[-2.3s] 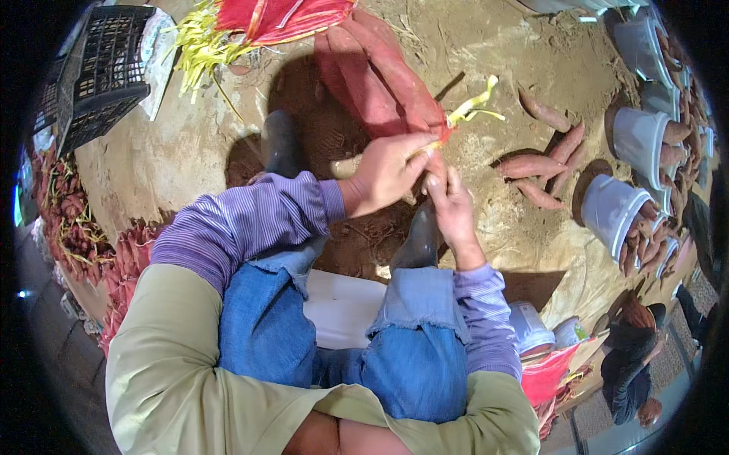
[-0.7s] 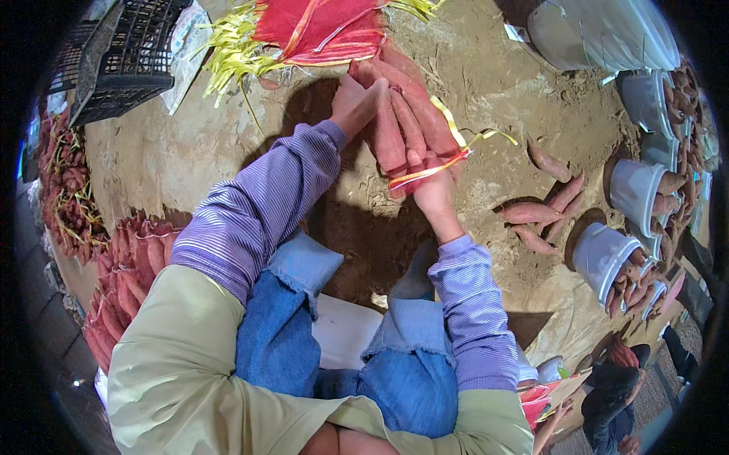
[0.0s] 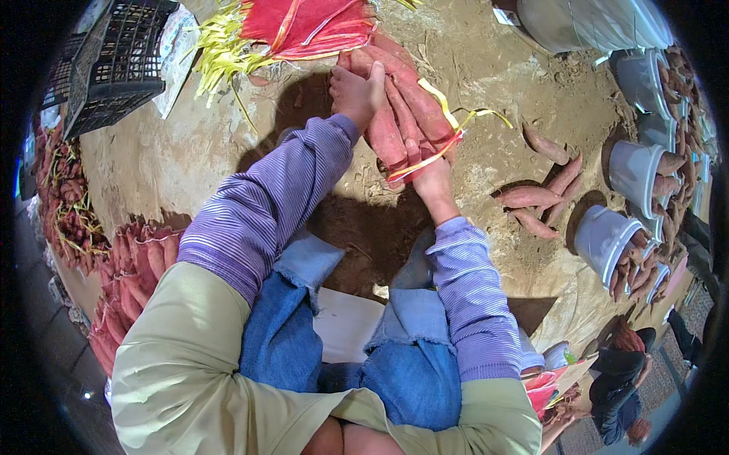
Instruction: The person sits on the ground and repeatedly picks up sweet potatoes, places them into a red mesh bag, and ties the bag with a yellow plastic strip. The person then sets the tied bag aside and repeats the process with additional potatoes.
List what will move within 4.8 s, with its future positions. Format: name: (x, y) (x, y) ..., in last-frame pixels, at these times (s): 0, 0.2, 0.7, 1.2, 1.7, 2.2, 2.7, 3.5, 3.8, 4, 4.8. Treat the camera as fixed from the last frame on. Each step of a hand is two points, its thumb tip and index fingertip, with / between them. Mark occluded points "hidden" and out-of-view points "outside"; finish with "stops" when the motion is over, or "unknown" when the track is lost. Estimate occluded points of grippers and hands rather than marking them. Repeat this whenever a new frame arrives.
red mesh bag with yellow drawstring: (403, 108) (403, 111) (394, 98) (395, 101) (400, 112) (392, 108) (390, 108) (392, 109) (402, 109) (390, 110) (386, 110)
small slender sweet potato: (533, 224) (533, 224) (533, 224) (533, 224) (537, 226) (447, 232) (422, 147) hidden hidden hidden hidden
plump sweet potato: (527, 198) (527, 198) (527, 198) (527, 198) (527, 198) (527, 198) (527, 198) (527, 198) (534, 201) (483, 224) (408, 136)
left hand: (381, 66)/(336, 71) (392, 84)/(354, 55) (426, 175)/(429, 115) (409, 156)/(435, 115) (412, 189)/(412, 175) (426, 184)/(434, 167) (424, 198)/(435, 181) (412, 178)/(417, 154) (410, 187)/(402, 176) (407, 191)/(400, 181) (398, 212)/(400, 203)
right hand: (408, 144)/(420, 147) (453, 154)/(474, 144) (452, 150)/(456, 148) (464, 178)/(467, 184) (534, 211)/(525, 219) (458, 251)/(455, 244) (428, 183)/(429, 168) (499, 180)/(509, 193) (523, 199)/(536, 203) (499, 252)/(496, 236) (397, 187)/(400, 176)

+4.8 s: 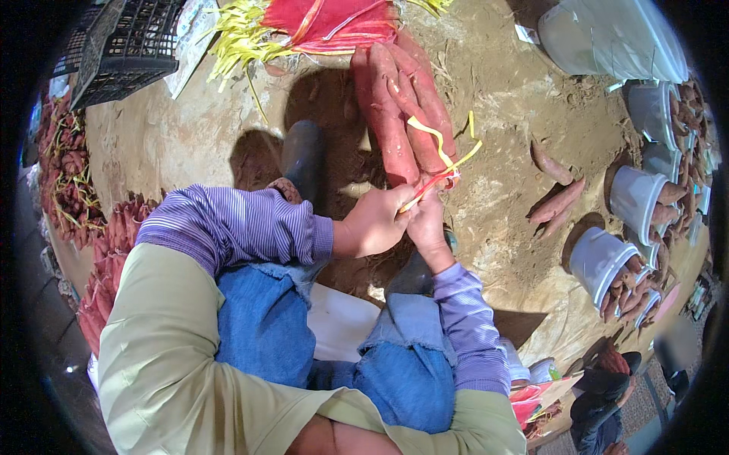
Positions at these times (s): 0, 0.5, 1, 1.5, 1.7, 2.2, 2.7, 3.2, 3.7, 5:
red mesh bag with yellow drawstring: (403, 114) (410, 111) (414, 108) (409, 108) (407, 109) (407, 111) (401, 109) (395, 102) (404, 103) (395, 98)
long thick sweet potato: (557, 202) (557, 202) (557, 202) (549, 198) (527, 209) (437, 248) (399, 148) (385, 133) (399, 130) (385, 119)
left hand: (405, 215)/(407, 207) (409, 209)/(415, 200) (399, 204)/(396, 193) (395, 202)/(387, 193) (396, 206)/(388, 198) (400, 214)/(394, 208) (388, 215)/(379, 211) (378, 211)/(376, 208) (385, 110)/(376, 119) (385, 168)/(380, 140)
right hand: (405, 191)/(409, 181) (404, 181)/(409, 183) (435, 190)/(445, 195) (535, 198)/(539, 205) (518, 217)/(510, 217) (454, 273)/(446, 260) (393, 189)/(405, 178) (382, 195)/(393, 183) (399, 189)/(418, 184) (385, 165)/(376, 172)

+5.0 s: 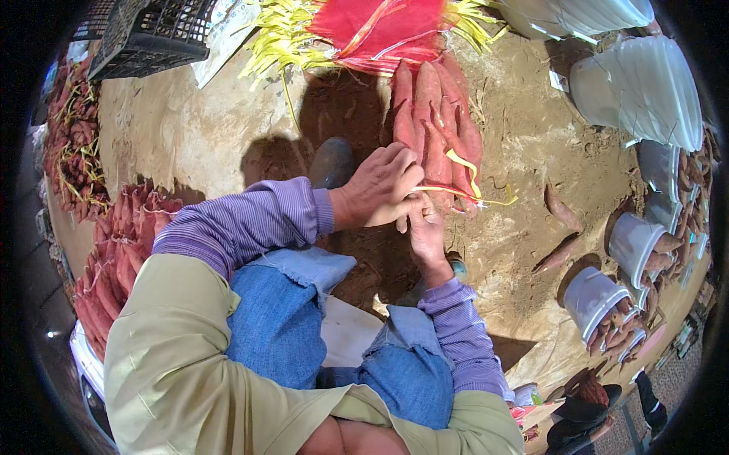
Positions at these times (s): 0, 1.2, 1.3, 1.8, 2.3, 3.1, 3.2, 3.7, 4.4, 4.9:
red mesh bag with yellow drawstring: (435, 134) (433, 128) (435, 130) (436, 132) (431, 135) (427, 127) (426, 120) (443, 125) (433, 109) (425, 106)
curved tapered sweet potato: (563, 210) (563, 210) (563, 210) (563, 208) (480, 263) (424, 218) (423, 210) (427, 209) (421, 199) (416, 202)
long thin sweet potato: (557, 255) (557, 255) (557, 255) (557, 255) (557, 255) (557, 255) (557, 255) (557, 255) (453, 232) (477, 163)
left hand: (418, 201)/(418, 174) (411, 222)/(408, 216) (406, 219)/(402, 216) (409, 202)/(402, 193) (417, 198)/(419, 190) (413, 224)/(434, 206) (406, 219)/(433, 200) (412, 184)/(421, 171) (424, 175)/(431, 167) (420, 187)/(424, 168)
right hand: (416, 196)/(406, 201) (397, 205)/(399, 201) (403, 213)/(408, 210) (568, 224)/(589, 214) (480, 282)/(487, 268) (405, 223)/(410, 214) (400, 213)/(409, 207) (544, 245)/(561, 263) (475, 270)/(461, 260) (500, 202)/(486, 210)

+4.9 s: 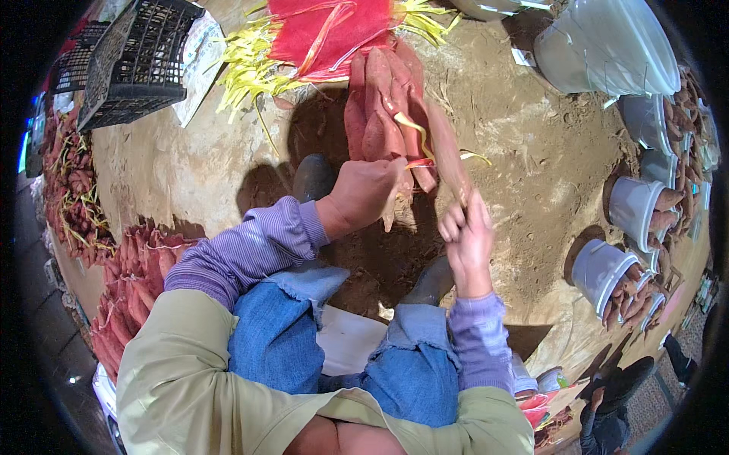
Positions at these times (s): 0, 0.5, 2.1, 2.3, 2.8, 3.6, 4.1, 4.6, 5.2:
red mesh bag with yellow drawstring: (387, 108) (393, 108) (376, 101) (388, 87) (385, 96) (384, 92) (387, 96) stops
curved tapered sweet potato: (390, 202) hidden (373, 163) (390, 167) hidden hidden hidden hidden hidden
long thin sweet potato: (448, 154) (423, 134) (377, 86) (393, 85) (395, 97) hidden hidden hidden hidden
left hand: (396, 188)/(397, 168) (422, 181)/(424, 175) (375, 62)/(371, 44) (405, 152)/(412, 119) (423, 171)/(424, 162) (393, 171)/(401, 153) (380, 169)/(379, 153) (372, 186)/(371, 176) (377, 184)/(374, 177)
right hand: (478, 189)/(464, 199) (446, 164)/(430, 167) (400, 143)/(401, 163) (409, 151)/(417, 141) (399, 149)/(408, 156) (443, 152)/(462, 131) (466, 148)/(466, 155) (374, 194)/(384, 191) (424, 144)/(464, 126)

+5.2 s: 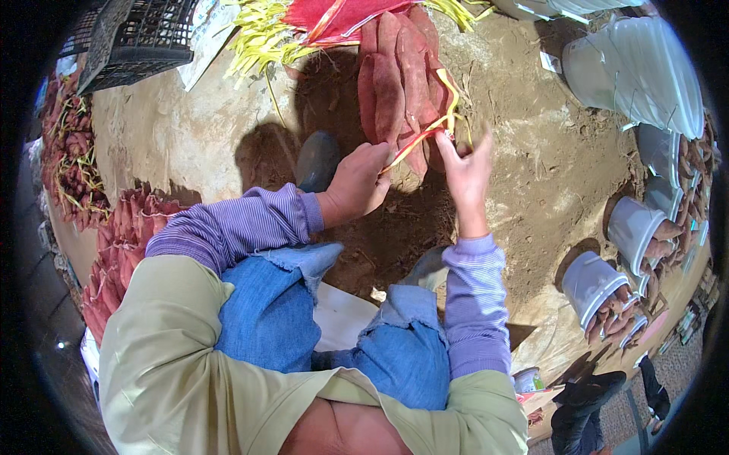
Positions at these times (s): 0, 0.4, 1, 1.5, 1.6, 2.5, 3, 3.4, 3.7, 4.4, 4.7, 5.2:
red mesh bag with yellow drawstring: (402, 85) (403, 87) (313, 409) (306, 393) (305, 394) (313, 373) (336, 313) (330, 308) (328, 311) (331, 333) (326, 333) (323, 346)
left hand: (386, 171)/(384, 165) (385, 170)/(380, 165) (287, 296)/(288, 276) (308, 346)/(320, 325) (310, 342)/(319, 324) (328, 325)/(342, 313) (319, 319)/(332, 305) (313, 309)/(345, 319) (307, 304)/(331, 292) (365, 349)/(346, 352) (356, 356)/(346, 362) (330, 378)/(328, 383)
right hand: (438, 136)/(480, 123) (465, 150)/(450, 143) unknown

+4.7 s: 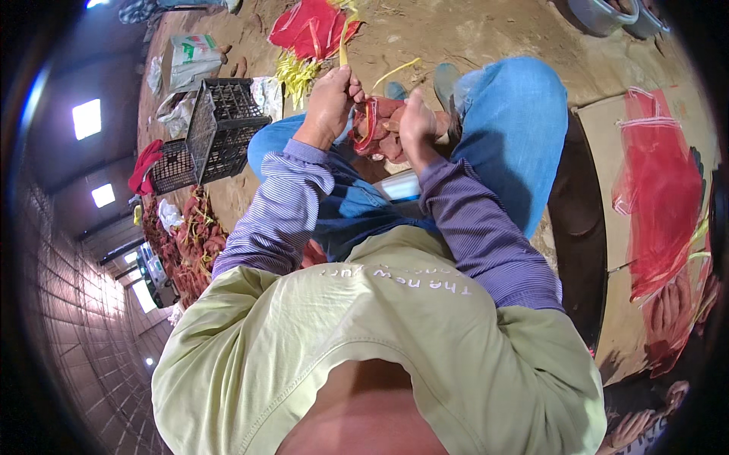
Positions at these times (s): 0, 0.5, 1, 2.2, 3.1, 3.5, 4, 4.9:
red mesh bag with yellow drawstring: (383, 129) (379, 131) (378, 129) (393, 132) (380, 133) (370, 134) (356, 136) (363, 133)
left hand: (346, 65)/(354, 81) (325, 70)/(336, 83) (312, 84)/(325, 91) (343, 86)/(352, 100) (336, 179)/(342, 191) (339, 184)/(342, 195) (335, 182)/(338, 193) (378, 160)/(361, 146)
right hand: (411, 90)/(404, 101) (385, 53)/(385, 69) (366, 55)/(375, 68) (434, 129)/(428, 137) (396, 146)/(392, 122) (386, 155)/(368, 137) (405, 157)/(395, 146) (392, 149)/(391, 143)

